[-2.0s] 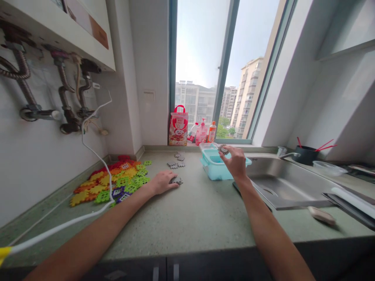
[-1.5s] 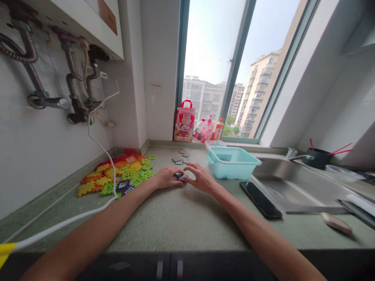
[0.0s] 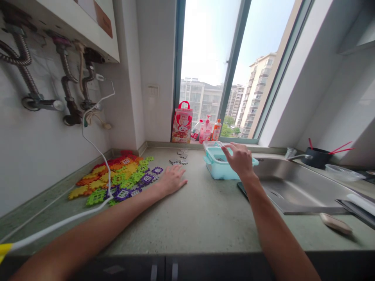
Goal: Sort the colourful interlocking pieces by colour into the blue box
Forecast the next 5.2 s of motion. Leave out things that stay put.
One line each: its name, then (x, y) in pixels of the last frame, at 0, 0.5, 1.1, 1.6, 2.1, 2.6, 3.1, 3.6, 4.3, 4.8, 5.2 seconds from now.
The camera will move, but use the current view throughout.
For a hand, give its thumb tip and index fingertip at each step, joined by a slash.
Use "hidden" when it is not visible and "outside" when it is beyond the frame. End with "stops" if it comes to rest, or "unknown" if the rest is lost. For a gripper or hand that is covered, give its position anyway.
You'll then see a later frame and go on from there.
grey interlocking piece: hidden hidden hidden (190, 182) (194, 176) (193, 187) (191, 172) (192, 166) (231, 145) hidden hidden
grey square interlocking piece: hidden hidden hidden (180, 194) (180, 194) (180, 194) (183, 175) (183, 167) (228, 145) hidden hidden
left hand: (187, 180)/(186, 172) (191, 154)/(186, 150) (191, 176)/(191, 169) (172, 176)/(175, 174) (151, 166)/(153, 168) (157, 180)/(155, 175) (163, 176)/(167, 168) (173, 184)/(176, 179) (174, 187)/(178, 181) stops
right hand: (222, 149)/(224, 148) (189, 170)/(190, 172) (191, 171)/(187, 170) (198, 183)/(187, 179) (194, 178)/(192, 175) (192, 194)/(187, 189) (193, 177)/(190, 170) (193, 171)/(192, 164) (227, 149)/(230, 143) (225, 153)/(227, 150) (190, 178)/(188, 171)

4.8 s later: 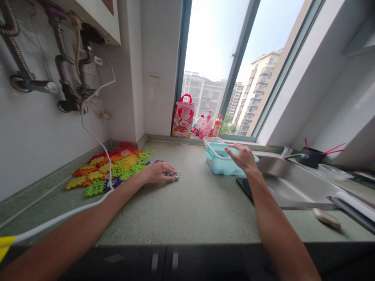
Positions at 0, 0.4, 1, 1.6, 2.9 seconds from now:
round grey interlocking piece: (173, 175) (175, 177) (176, 177) (170, 175) (177, 165)
left hand: (175, 181)/(178, 175) (176, 183)/(178, 177) (178, 186)/(182, 178) (173, 181)/(176, 169) (174, 171)/(177, 160)
right hand: (227, 149)/(228, 147) (192, 172)/(189, 166) (184, 186)/(181, 179) (187, 182)/(185, 179) (185, 182)/(183, 178)

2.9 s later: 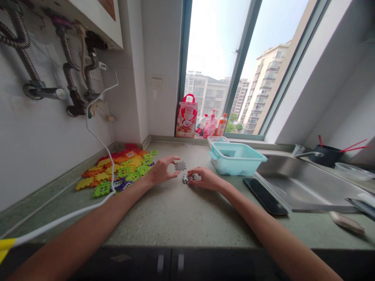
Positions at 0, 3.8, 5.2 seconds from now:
purple square interlocking piece: hidden (155, 179) (170, 170)
left hand: (178, 172)/(180, 161) (157, 273)/(169, 257) (146, 170)/(149, 164)
right hand: (189, 183)/(187, 179) (199, 169)/(193, 164) (173, 184)/(168, 174)

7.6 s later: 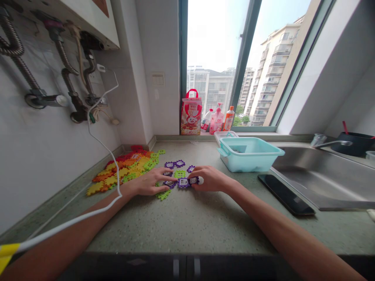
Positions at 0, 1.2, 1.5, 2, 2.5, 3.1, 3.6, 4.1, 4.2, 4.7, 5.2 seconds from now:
purple square interlocking piece: (169, 165) (169, 165) (169, 165) (169, 165) (169, 165) (169, 165) (169, 165) (169, 165) (169, 165) (173, 166) (186, 182)
purple square interlocking piece: (168, 174) (168, 174) (168, 174) (168, 174) (168, 174) (168, 174) (189, 168) (180, 184) (182, 184) (200, 169) (194, 153)
purple square interlocking piece: (169, 184) (172, 184) (172, 185) (172, 184) (173, 186) (173, 186) (173, 186) (176, 187) (178, 186) (199, 172) (194, 155)
purple square interlocking piece: (183, 183) (183, 183) (183, 183) (187, 182) (247, 133) hidden hidden hidden hidden hidden hidden
purple square interlocking piece: (194, 180) (196, 168) (190, 171) (189, 178) (247, 131) hidden hidden hidden hidden hidden hidden
purple square interlocking piece: (191, 169) (194, 170) (189, 173) (189, 179) (247, 132) hidden hidden hidden hidden hidden hidden
green square interlocking piece: (163, 194) (157, 202) stops
green square interlocking piece: (180, 173) (180, 173) (179, 174) (176, 171) (176, 171) (176, 171) (176, 171) (175, 174) (169, 175) (166, 174) hidden
left hand: (169, 189)/(177, 182) (176, 188)/(184, 179) (175, 189)/(179, 177) (175, 187)/(178, 172) (160, 166)/(164, 164) (154, 171)/(165, 172) (166, 179)/(174, 181) (166, 177)/(172, 179) (167, 175)/(167, 179) (172, 176)/(174, 169) (176, 197)/(188, 187)
right hand: (194, 185)/(187, 181) (195, 173)/(194, 170) (190, 178)/(187, 171) (191, 184)/(186, 178) (244, 137)/(248, 132) (177, 192)/(170, 183) (190, 174)/(187, 168) (181, 195)/(177, 190) (183, 194)/(179, 189) (203, 177)/(197, 171) (197, 161)/(194, 155)

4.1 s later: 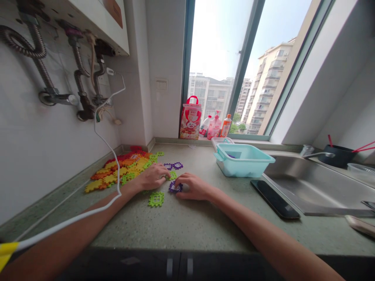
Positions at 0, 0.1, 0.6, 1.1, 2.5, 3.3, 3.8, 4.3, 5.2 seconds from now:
purple square interlocking piece: (178, 165) (178, 165) (178, 165) (178, 165) (181, 175) (251, 136) hidden hidden hidden
purple square interlocking piece: (168, 166) (168, 166) (171, 167) (184, 182) (183, 177) (245, 139) hidden hidden hidden
purple square interlocking piece: (178, 186) (179, 186) (197, 172) (192, 156) (184, 173) (245, 135) hidden hidden hidden
purple square interlocking piece: (174, 188) (176, 187) (196, 175) (192, 158) (183, 175) (245, 137) hidden hidden hidden
green square interlocking piece: (173, 176) (168, 177) (164, 175) hidden (161, 176) (161, 176) (161, 176) (161, 176) hidden
left hand: (164, 178)/(170, 180) (165, 176)/(165, 180) (170, 177)/(172, 170) (173, 197)/(185, 188) (164, 178)/(171, 173) (162, 176)/(165, 171) (161, 177)/(163, 171) (145, 165)/(142, 156) (144, 162)/(148, 158)
right hand: (178, 196)/(174, 190) (180, 195)/(176, 190) (199, 179)/(194, 174) (194, 164)/(192, 159) (185, 181)/(182, 175) (247, 145)/(247, 138) (237, 150)/(240, 147) (200, 172)/(195, 171) (153, 192)/(149, 177)

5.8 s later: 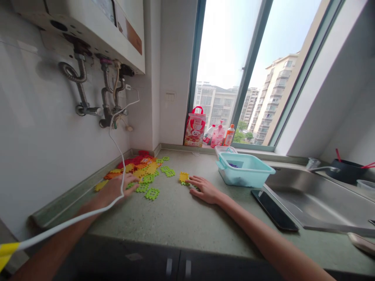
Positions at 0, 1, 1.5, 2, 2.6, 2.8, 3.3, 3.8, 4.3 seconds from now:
green square interlocking piece: (152, 194) (152, 194) (172, 196) stops
small stack of green interlocking pieces: (186, 183) (186, 197) (200, 189) (204, 188) (204, 189) (204, 183) (195, 187) (246, 157) hidden
yellow interlocking piece: (184, 177) (172, 180) stops
left hand: (139, 185)/(140, 182) (129, 199)/(133, 193) (173, 188)/(185, 182) (180, 190)/(191, 187) (181, 191)/(188, 185) (184, 191)/(194, 184) (174, 175)/(180, 172) (137, 169)/(133, 168) (147, 168)/(147, 166)
right hand: (192, 191)/(186, 181) (185, 199)/(179, 195) (196, 189)/(192, 184) (205, 183)/(203, 182) (204, 195)/(206, 191) (204, 188)/(203, 182) (195, 193)/(193, 186) (243, 160)/(247, 155) (241, 159)/(243, 156)

